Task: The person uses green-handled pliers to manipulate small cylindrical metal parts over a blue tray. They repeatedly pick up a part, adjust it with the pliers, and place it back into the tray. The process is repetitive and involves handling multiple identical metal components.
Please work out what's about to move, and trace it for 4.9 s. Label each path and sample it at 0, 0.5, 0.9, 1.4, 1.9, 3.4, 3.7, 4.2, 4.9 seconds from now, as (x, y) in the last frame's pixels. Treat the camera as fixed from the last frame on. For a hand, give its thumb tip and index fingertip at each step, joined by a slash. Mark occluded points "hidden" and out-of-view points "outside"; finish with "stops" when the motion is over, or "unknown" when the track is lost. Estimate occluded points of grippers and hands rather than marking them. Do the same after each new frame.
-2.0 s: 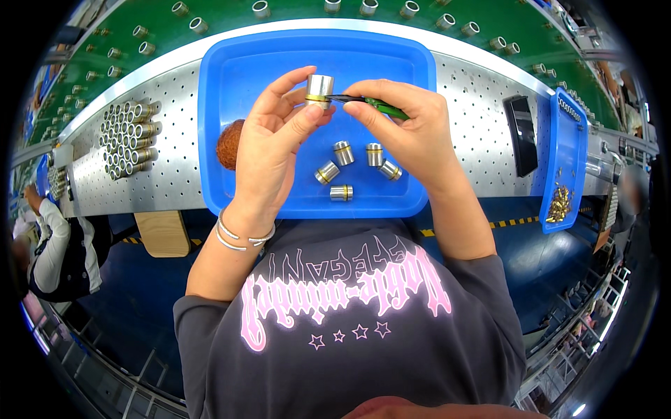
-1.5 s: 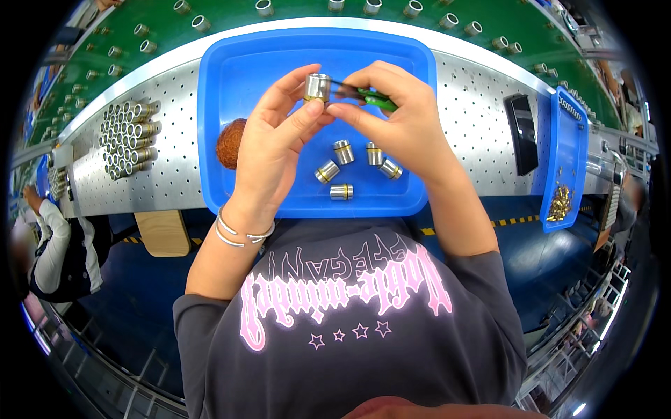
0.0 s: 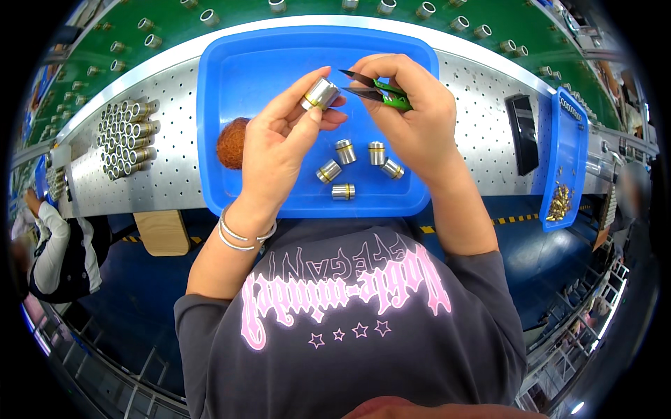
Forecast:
green-handled snips: (380, 92) (366, 98) (371, 98) hidden hidden (387, 84) (351, 108) (393, 100) (417, 90)
metal cylinder with yellow ring: (320, 95) (310, 84) (319, 83) (286, 55) (260, 6) outside stops
metal cylinder with yellow ring: hidden hidden hidden hidden hidden (337, 89) (330, 88) (318, 86) (343, 102)
left hand: (322, 108)/(324, 71) (320, 100)/(306, 62) (330, 104)/(315, 61) (305, 64)/(301, 60) (260, 4)/(258, 11) (337, 113)/(334, 66) (331, 115)/(326, 69) (309, 97)/(314, 69) (337, 118)/(330, 65)
right hand: (365, 95)/(365, 74) (346, 103)/(351, 86) (351, 101)/(353, 89) (585, 353)/(586, 349) unknown

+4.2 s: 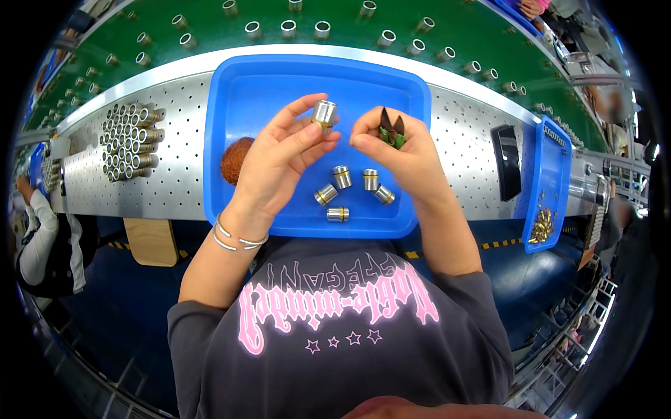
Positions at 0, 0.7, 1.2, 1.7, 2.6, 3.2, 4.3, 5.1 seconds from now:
green-handled snips: (391, 132) (412, 123) (417, 126) (407, 114) (473, 121) (368, 134) (363, 132) (375, 132)
metal cylinder with yellow ring: (324, 114) (350, 130) (344, 126) (348, 133) (342, 133) (324, 118) (331, 122) (332, 123)
left hand: (316, 125)/(321, 97) (340, 146)/(337, 96) (335, 138)/(337, 108) (341, 145)/(342, 110) (337, 147)/(341, 114) (322, 128)/(316, 98) (327, 133)/(324, 100) (332, 136)/(331, 102)
right hand: (357, 140)/(356, 139) (381, 132)/(377, 107) (382, 127)/(382, 129) (368, 114)/(365, 116) (433, 103)/(417, 92) (349, 146)/(357, 122) (341, 143)/(350, 128) (356, 127)/(360, 120)

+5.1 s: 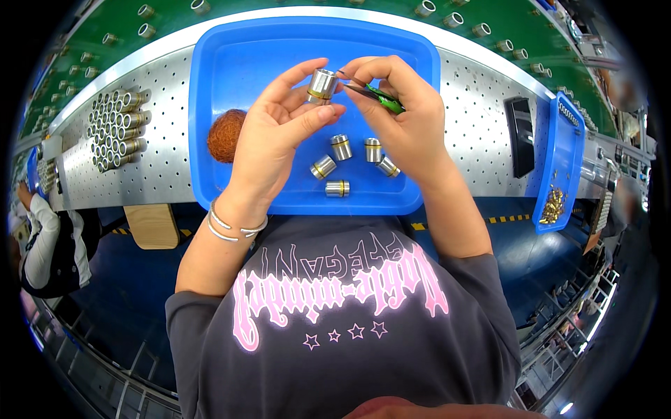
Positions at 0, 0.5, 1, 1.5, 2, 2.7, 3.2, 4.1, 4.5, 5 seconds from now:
green-handled snips: (377, 96) (382, 103) (373, 100) (373, 101) (383, 99) (483, 9) (475, 7) (388, 103) (388, 123) (387, 101)
metal cylinder with yellow ring: (322, 86) (326, 91) (313, 80) (320, 85) (321, 84) outside outside stops
metal cylinder with yellow ring: hidden hidden hidden hidden hidden (472, 6) outside (317, 88) (312, 88) (351, 126)
left hand: (326, 102)/(325, 65) (327, 106)/(333, 70) (320, 93)/(315, 59) (330, 103)/(318, 62) (331, 101)/(318, 67) outside (303, 62)/(306, 54) (311, 106)/(314, 69) (304, 99)/(309, 69) (341, 135)/(345, 88)
right hand: (355, 91)/(359, 83) (363, 97)/(365, 85) (353, 109)/(360, 88) (354, 103)/(355, 91) (361, 100)/(364, 90) (473, 8)/(474, 7) (462, 2)/(463, 0) (356, 113)/(356, 104) (363, 135)/(365, 124) (368, 112)/(362, 98)

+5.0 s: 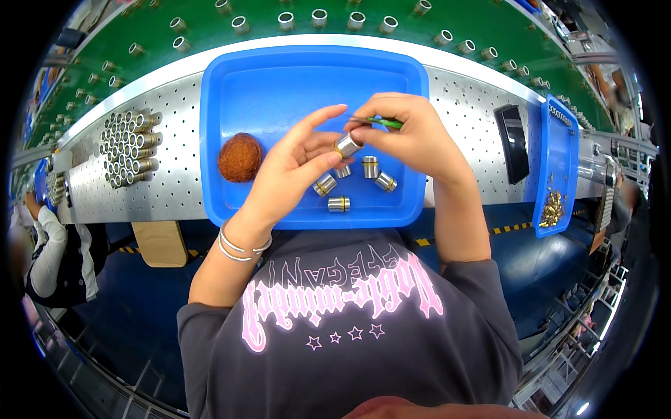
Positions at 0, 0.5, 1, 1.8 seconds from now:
green-handled snips: (380, 122) (391, 114) (409, 75) (462, 105)
metal cylinder with yellow ring: (348, 146) (331, 124) (346, 138) (329, 127)
left hand: (339, 154)/(342, 112) (328, 137)/(331, 106) (342, 154)/(340, 110) (331, 144)/(331, 108)
right hand: (363, 132)/(357, 119) (362, 124)/(360, 125) (386, 73)/(377, 78) (415, 105)/(398, 99)

